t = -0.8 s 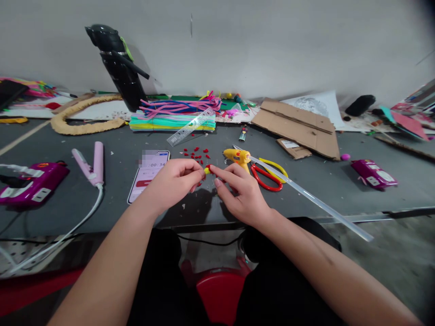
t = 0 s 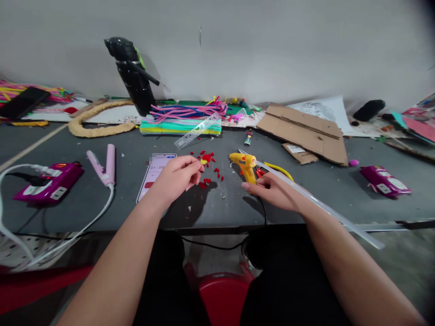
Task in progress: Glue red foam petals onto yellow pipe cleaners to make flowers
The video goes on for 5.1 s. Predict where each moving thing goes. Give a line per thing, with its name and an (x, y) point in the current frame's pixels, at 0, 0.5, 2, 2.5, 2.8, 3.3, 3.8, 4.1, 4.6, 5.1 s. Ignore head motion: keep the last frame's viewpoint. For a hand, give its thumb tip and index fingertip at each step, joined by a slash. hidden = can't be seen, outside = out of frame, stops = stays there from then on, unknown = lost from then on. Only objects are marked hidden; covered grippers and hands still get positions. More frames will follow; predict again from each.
yellow hot glue gun: (245, 163) (245, 164) (246, 172) (247, 172) (248, 172) (247, 173) (247, 174) (246, 174) (247, 164) (246, 165)
right hand: (235, 190)/(262, 200) (232, 177)/(236, 179) (226, 189)/(228, 192) (226, 190)/(230, 194) (227, 191)/(231, 194) (227, 191)/(231, 194) (226, 191)/(231, 194) (226, 192)/(229, 195) (226, 174)/(229, 173) (231, 185)/(246, 183)

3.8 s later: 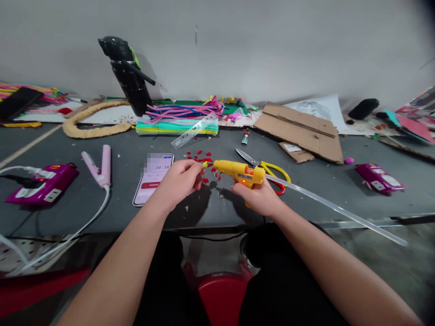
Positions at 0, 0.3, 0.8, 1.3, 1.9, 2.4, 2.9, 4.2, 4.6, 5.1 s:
yellow pipe cleaner flower with red petals: (206, 164) (206, 163) (197, 156) (198, 158) (197, 158) (199, 159) (206, 159) (215, 168) stops
yellow hot glue gun: (243, 173) (242, 173) (243, 163) stops
red foam petal: hidden hidden hidden hidden hidden (201, 184) (212, 175) (217, 174) (218, 175) (219, 178)
left hand: (193, 169)/(192, 181) (192, 169)/(192, 180) (184, 163)/(183, 173) (184, 166)/(185, 177) (183, 165)/(183, 176) (186, 166)/(184, 177) (196, 167)/(192, 178) (207, 178)/(201, 187) (207, 178)/(203, 186) (200, 175)/(195, 185)
right hand: (223, 191)/(228, 193) (223, 191)/(226, 194) (223, 173)/(226, 172) (228, 184)/(243, 182) (197, 200)/(194, 199) (192, 190)/(192, 191) (203, 181)/(204, 178) (209, 180)/(210, 185) (210, 180)/(211, 186) (212, 182)/(212, 185)

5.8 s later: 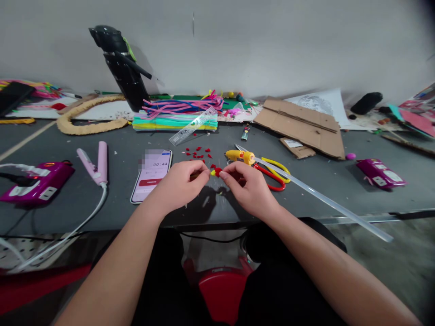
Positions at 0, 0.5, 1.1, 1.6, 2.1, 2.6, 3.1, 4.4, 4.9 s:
yellow pipe cleaner flower with red petals: (214, 172) (214, 175) (212, 177) (211, 179) (192, 162) (195, 163) (198, 158) (215, 161) (207, 160)
red foam petal: hidden hidden hidden hidden (204, 178) (204, 178) (207, 175) (215, 171) (213, 179)
left hand: (198, 176)/(194, 186) (197, 179)/(195, 187) (194, 180)/(193, 189) (196, 181)/(194, 190) (176, 168)/(171, 177) (180, 168)/(175, 177) (189, 174)/(182, 180) (206, 176)/(200, 183) (199, 169)/(191, 180)
right hand: (212, 179)/(211, 182) (211, 179)/(211, 182) (210, 182)/(205, 175) (209, 182)/(203, 181) (205, 182)/(196, 180) (197, 181)/(197, 184) (202, 177)/(199, 180) (204, 174)/(210, 182) (205, 179)/(207, 184)

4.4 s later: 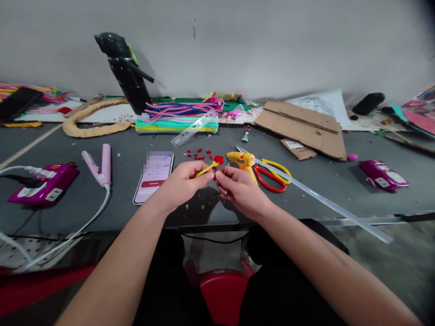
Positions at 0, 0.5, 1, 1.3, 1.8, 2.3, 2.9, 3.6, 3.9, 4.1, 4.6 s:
yellow pipe cleaner flower with red petals: (215, 163) (208, 162) (211, 171) (212, 172) (212, 173) (211, 172) (211, 175) (202, 169) (197, 163) (195, 159) (195, 159)
left hand: (206, 178)/(200, 185) (199, 171)/(192, 181) (196, 176)/(194, 183) (197, 178)/(195, 184) (198, 178)/(195, 186) (196, 177)/(194, 184) (197, 179)/(194, 188) (189, 173)/(184, 183) (182, 169)/(180, 179) (180, 166)/(177, 178) (182, 165)/(176, 178)
right hand: (205, 176)/(210, 184) (205, 181)/(207, 185) (211, 173)/(211, 177) (209, 174)/(210, 179) (207, 175)/(210, 179) (210, 174)/(210, 173) (207, 178)/(204, 178) (208, 177)/(205, 176) (200, 187)/(195, 184) (197, 185)/(192, 182) (196, 183)/(196, 186)

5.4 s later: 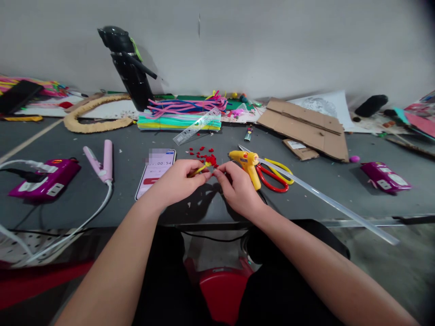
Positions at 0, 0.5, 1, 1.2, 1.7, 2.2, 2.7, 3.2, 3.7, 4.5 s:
yellow pipe cleaner flower with red petals: (208, 164) (211, 162) (211, 163) (208, 162) (213, 172) stops
right hand: (206, 174)/(206, 181) (205, 173)/(207, 180) (208, 174)/(209, 182) (212, 172)/(213, 179) (212, 172)/(212, 177) (210, 172)/(211, 178) (210, 172)/(211, 178) (210, 173)/(213, 179) (210, 172)/(214, 180) (211, 180)/(208, 167)

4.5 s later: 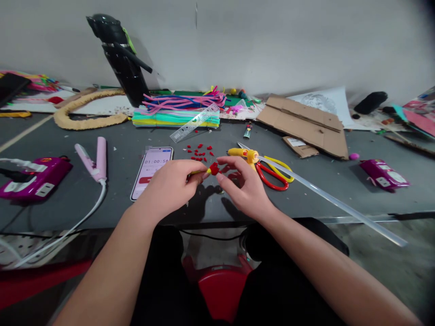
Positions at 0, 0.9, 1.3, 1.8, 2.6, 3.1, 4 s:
yellow pipe cleaner flower with red petals: (211, 169) (213, 171) (213, 172) (212, 176) (213, 181) stops
left hand: (194, 178)/(199, 182) (198, 177)/(202, 183) (197, 177)/(202, 182) (202, 184)/(203, 188) (204, 189)/(203, 195) (205, 190)/(201, 200) (204, 190)/(201, 199)
right hand: (210, 179)/(207, 165) (207, 176)/(205, 171) (208, 176)/(204, 170) (210, 184)/(201, 175) (213, 193)/(202, 183) (213, 194)/(204, 185) (214, 193)/(204, 187)

